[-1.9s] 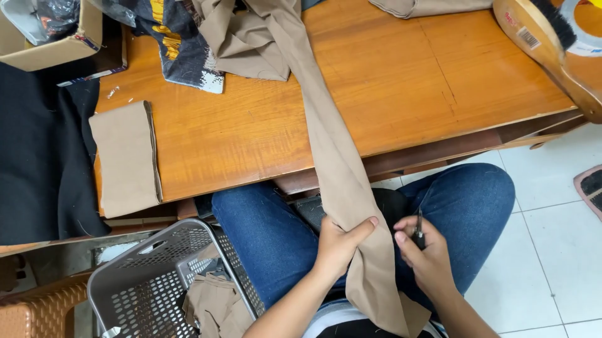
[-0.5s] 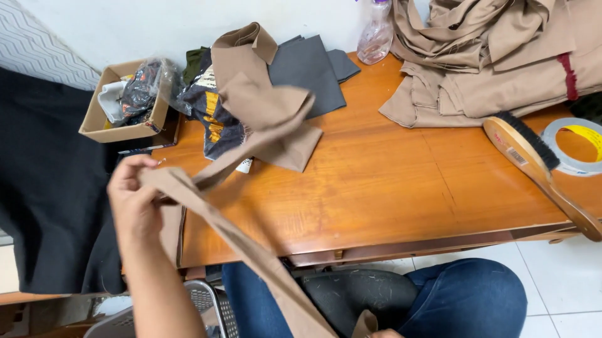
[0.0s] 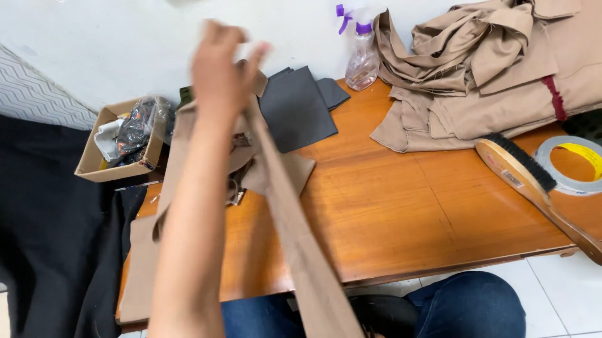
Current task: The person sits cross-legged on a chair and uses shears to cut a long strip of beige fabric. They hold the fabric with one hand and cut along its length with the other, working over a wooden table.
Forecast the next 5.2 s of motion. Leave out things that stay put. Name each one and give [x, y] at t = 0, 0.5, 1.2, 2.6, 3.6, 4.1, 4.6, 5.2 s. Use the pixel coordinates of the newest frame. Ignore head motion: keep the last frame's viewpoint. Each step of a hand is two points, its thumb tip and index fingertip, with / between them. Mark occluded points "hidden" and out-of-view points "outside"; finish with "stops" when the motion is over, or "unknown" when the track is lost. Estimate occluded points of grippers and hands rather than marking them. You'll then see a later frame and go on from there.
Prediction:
long beige fabric strip: [292, 225] [348, 216] [349, 234] [351, 235] [352, 235] [351, 235] [349, 236] [346, 237]
black thread snips: hidden outside outside outside [474, 337] outside outside [413, 310]
left hand: [265, 46]/[246, 43] [326, 321]/[293, 325] outside outside outside outside outside outside

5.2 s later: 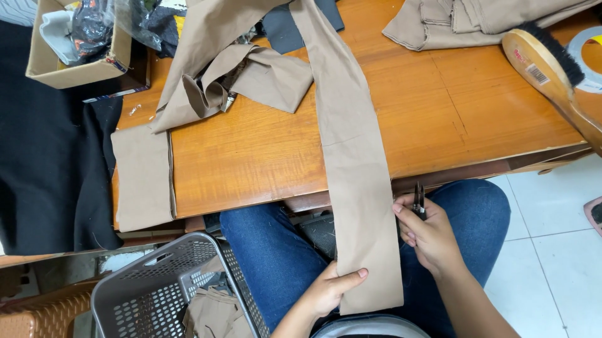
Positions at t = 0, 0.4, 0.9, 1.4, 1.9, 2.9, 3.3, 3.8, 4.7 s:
black thread snips: [419, 204] [468, 222] [520, 223] [505, 225] [523, 226] [399, 281] [396, 280] [396, 280] [403, 270]
left hand: [364, 273]/[372, 255] [363, 271]/[372, 255] [342, 258]/[362, 246] [281, 234]/[357, 228] [338, 269]/[363, 270] [333, 266]/[363, 260] stops
right hand: [395, 207]/[396, 207] [445, 220]/[443, 218] [508, 207]/[506, 213] [494, 211]/[488, 218] [512, 212]/[509, 218] [401, 270]/[401, 301] [398, 272]/[400, 301] [399, 272]/[403, 300] [410, 263]/[408, 291]

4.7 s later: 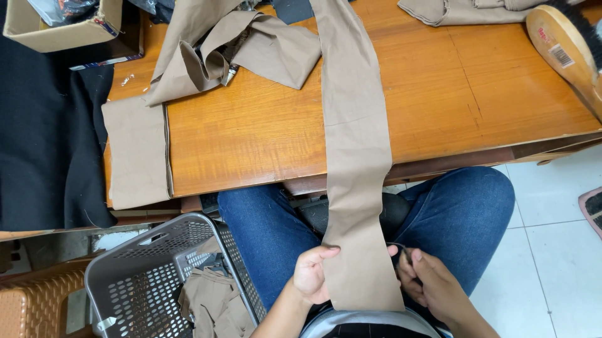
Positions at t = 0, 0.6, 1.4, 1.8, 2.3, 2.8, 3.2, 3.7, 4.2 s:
black thread snips: [407, 255] [431, 265] [446, 205] [443, 203] [514, 249] [567, 246] [537, 243] [404, 273] [400, 275]
left hand: [334, 251]/[367, 246] [359, 268]/[372, 242] [377, 234]/[382, 213] [374, 233]/[380, 212] [332, 222]/[366, 227] [338, 257]/[381, 232] [331, 242]/[369, 212] stops
right hand: [415, 249]/[411, 277] [397, 262]/[428, 273] [413, 199]/[438, 213] [411, 197]/[441, 210] [486, 237]/[509, 255] [542, 226]/[567, 251] [547, 220]/[532, 233] [412, 266]/[411, 296] [400, 263]/[405, 294]

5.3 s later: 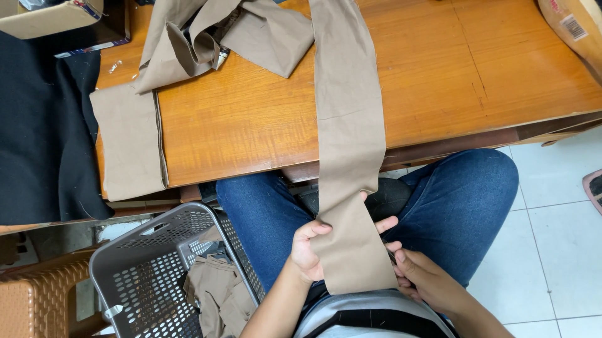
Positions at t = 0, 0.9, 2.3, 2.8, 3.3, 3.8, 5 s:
long beige fabric strip: [350, 115] [347, 115] [354, 119] [352, 120] [354, 119] [357, 122] [357, 127]
black thread snips: [394, 260] [413, 256] [421, 224] [429, 203] [408, 200] [405, 214] [404, 208]
left hand: [329, 229]/[365, 194] [340, 243]/[369, 198] [352, 230]/[350, 234] [371, 208]/[374, 190] [373, 210]/[376, 190] [377, 211]/[377, 194] [379, 215]/[379, 197]
right hand: [396, 251]/[402, 277] [391, 257]/[383, 248] [398, 222]/[395, 225] [407, 198]/[397, 198] [424, 191]/[394, 188] [408, 200]/[377, 200] [409, 198]/[376, 200]

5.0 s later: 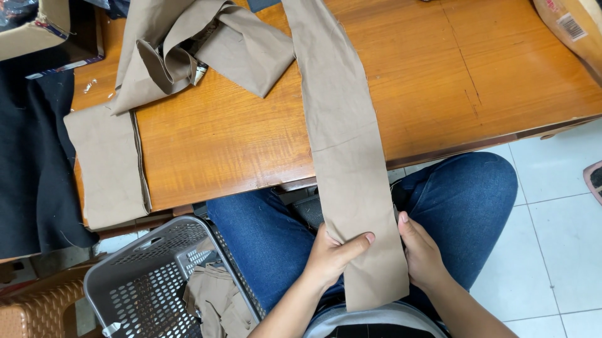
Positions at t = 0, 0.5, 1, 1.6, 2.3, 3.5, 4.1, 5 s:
long beige fabric strip: [345, 143] [345, 144] [346, 144] [345, 145] [346, 145] [341, 142] [309, 105] [271, 29]
black thread snips: [398, 223] [398, 224] [398, 223] [397, 222] [400, 224] [403, 224] [348, 80] [313, 17]
left hand: [371, 236]/[371, 216] [372, 238]/[371, 213] [371, 237]/[369, 214] [371, 237]/[372, 214] [373, 239]/[373, 217] [341, 232]/[356, 202] [258, 13]/[259, 9] outside
right hand: [402, 214]/[370, 214] [400, 215]/[370, 220] [402, 215]/[372, 221] [403, 215]/[369, 215] [404, 217]/[375, 220] [385, 228]/[385, 234] [326, 94]/[333, 85] outside/[304, 26]

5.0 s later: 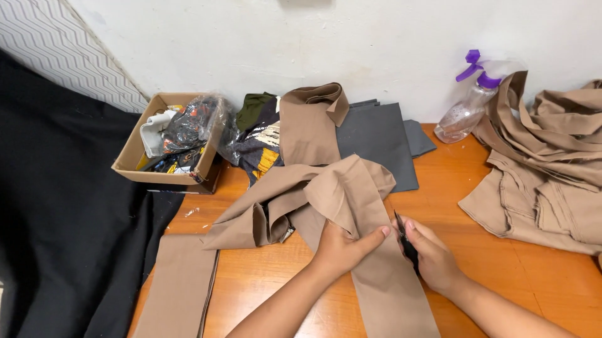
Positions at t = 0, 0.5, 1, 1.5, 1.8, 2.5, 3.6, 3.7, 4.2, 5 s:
black thread snips: [404, 237] [402, 237] [402, 237] [399, 234] [397, 230] [396, 227] [395, 223] [398, 229] [404, 242] [395, 230]
left hand: [385, 225]/[381, 201] [388, 228]/[382, 215] [389, 229]/[379, 211] [388, 228]/[385, 211] [397, 234]/[374, 204] [399, 234]/[375, 205] [399, 232]/[375, 206] [394, 228]/[369, 202] [380, 218]/[351, 198] [392, 225]/[358, 198]
right hand: [410, 219]/[394, 237] [402, 220]/[373, 227] [401, 221]/[371, 229] [398, 218]/[378, 240] [400, 220]/[374, 222] [402, 221]/[377, 226] [402, 216]/[374, 228] [403, 214]/[376, 226] [401, 215]/[396, 243] [397, 217]/[368, 223]

